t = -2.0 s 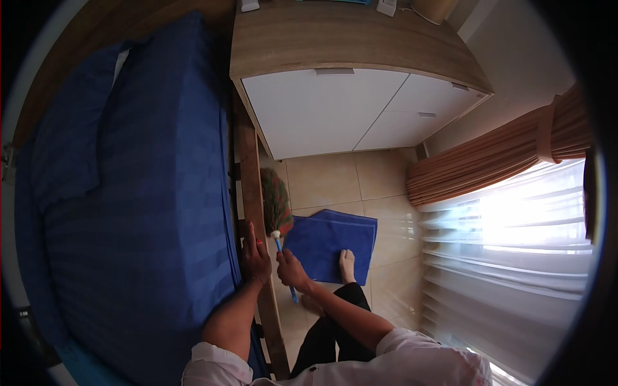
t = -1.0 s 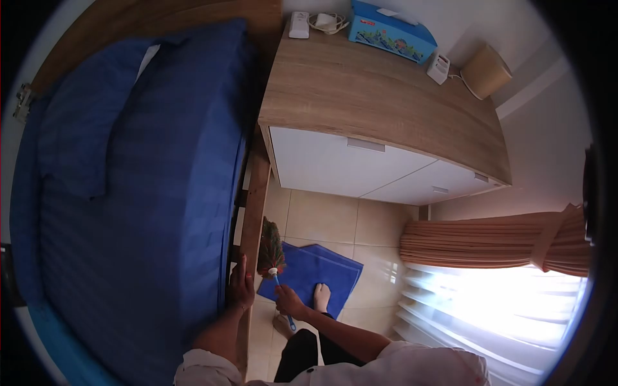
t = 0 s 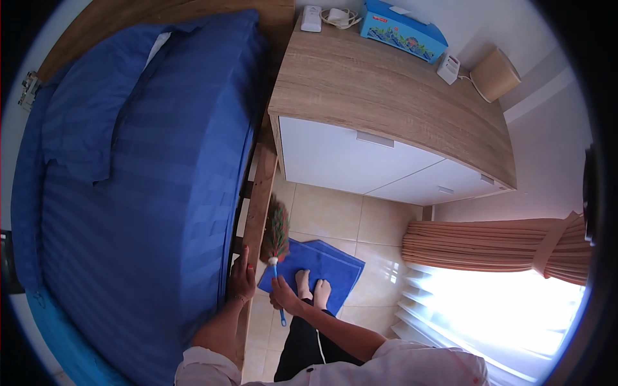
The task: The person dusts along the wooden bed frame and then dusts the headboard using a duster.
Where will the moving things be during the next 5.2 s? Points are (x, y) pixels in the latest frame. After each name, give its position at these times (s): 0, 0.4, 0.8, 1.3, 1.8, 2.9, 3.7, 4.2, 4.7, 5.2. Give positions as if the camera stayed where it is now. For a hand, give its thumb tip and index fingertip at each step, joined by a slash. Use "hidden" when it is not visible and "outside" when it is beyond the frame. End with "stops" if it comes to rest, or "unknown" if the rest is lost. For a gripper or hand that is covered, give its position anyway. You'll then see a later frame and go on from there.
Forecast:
green and red duster with blue handle: (275, 240) (279, 220) (281, 222) (268, 287) (270, 288) (277, 285) (275, 362) (278, 325) (283, 305) (270, 343)
right hand: (271, 277)/(272, 284) (272, 266)/(272, 272) (279, 260)/(280, 268) (270, 302)/(273, 307) (270, 313)/(272, 319) (276, 333)/(277, 337) (295, 380)/(295, 374) (297, 356)/(300, 349) (310, 333)/(310, 327) (302, 349)/(300, 346)

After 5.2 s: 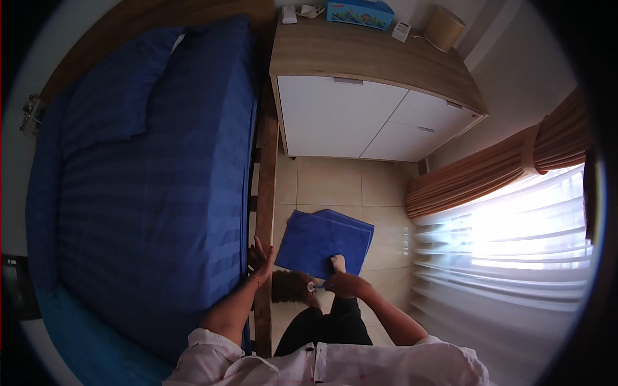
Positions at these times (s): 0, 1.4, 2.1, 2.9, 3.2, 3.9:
green and red duster with blue handle: (295, 287) (278, 176) (269, 169) (268, 109) (268, 117) (267, 140)
left hand: (274, 247)/(255, 236) (283, 264)/(255, 239) stops
right hand: (328, 287)/(326, 285) (303, 218)/(301, 203) (283, 209)/(282, 205) (259, 127)/(258, 126) (264, 106)/(262, 108) (273, 182)/(272, 184)

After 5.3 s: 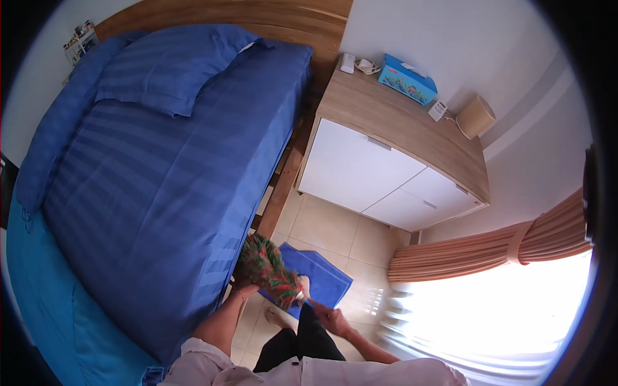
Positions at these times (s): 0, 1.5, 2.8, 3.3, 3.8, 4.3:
green and red duster with blue handle: (275, 277) (304, 214) (303, 194) (297, 206) (300, 239) (309, 246)
left hand: (264, 288)/(243, 260) (255, 262)/(244, 256) (255, 264)/(244, 257) (257, 265)/(243, 258) stops
right hand: (319, 308)/(313, 296) (300, 255)/(298, 247) (304, 228)/(299, 222) (301, 230)/(296, 228) (322, 256)/(315, 254) (349, 255)/(341, 250)

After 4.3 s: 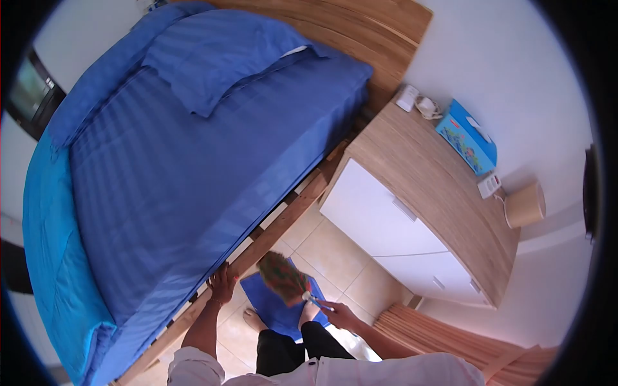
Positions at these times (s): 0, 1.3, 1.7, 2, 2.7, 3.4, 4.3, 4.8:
green and red duster with blue handle: (290, 283) (276, 278) (269, 282) (249, 285) (224, 300) (237, 292) (252, 285) (262, 276)
left hand: (236, 279)/(225, 264) (232, 310)/(211, 298) (240, 315)/(214, 299) (236, 317)/(214, 300) (239, 317)/(224, 306) (236, 318)/(216, 302) (241, 317)/(215, 301) (241, 316)/(215, 299)
right hand: (324, 309)/(319, 299) (307, 314)/(300, 303) (310, 310)/(300, 300) (304, 292)/(288, 286) (274, 284)/(257, 283) (289, 273)/(275, 272) (310, 276)/(295, 274) (320, 272)/(304, 268)

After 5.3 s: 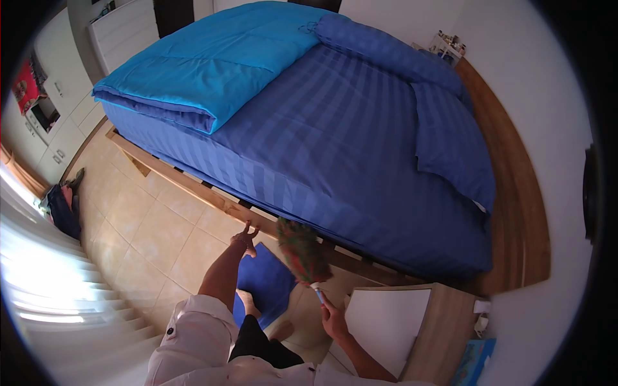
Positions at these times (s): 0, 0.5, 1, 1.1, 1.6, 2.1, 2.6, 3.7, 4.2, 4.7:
green and red duster with blue handle: (306, 260) (317, 284) (356, 287) (358, 289) (340, 287) (349, 288) (356, 285) (444, 339) (450, 341) (516, 311)
left hand: (253, 257)/(258, 227) (250, 257)/(258, 227) (251, 255)/(258, 227) (251, 255)/(258, 227) (247, 255)/(258, 226) (239, 253)/(257, 228) (248, 243)/(267, 223) (296, 272)/(317, 255) (290, 270)/(305, 263) (384, 272)/(387, 265)
right hand: (328, 306)/(329, 291) (336, 333)/(339, 322) (353, 338)/(358, 326) (352, 335)/(358, 323) (342, 338)/(346, 326) (343, 336)/(352, 324) (342, 335)/(351, 322) (385, 374)/(399, 369) (393, 369)/(405, 364) (475, 360)/(487, 353)

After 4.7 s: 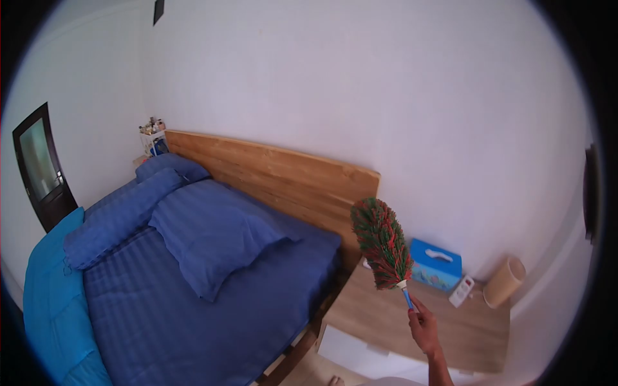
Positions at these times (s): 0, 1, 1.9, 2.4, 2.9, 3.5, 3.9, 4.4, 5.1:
green and red duster with blue handle: (386, 254) (307, 191) (250, 146) (218, 137) (269, 143) (354, 164) (256, 136) (228, 138) (327, 164)
left hand: (293, 362)/(289, 352) (240, 274)/(242, 253) (229, 208)/(229, 197) (257, 222)/(253, 208) stops
right hand: (412, 313)/(412, 296) (343, 236)/(339, 223) (285, 169)/(278, 155) (235, 139)/(229, 136) (303, 152)/(292, 145) (396, 183)/(386, 171) (294, 142)/(284, 134) (248, 142)/(244, 139) (366, 197)/(355, 180)

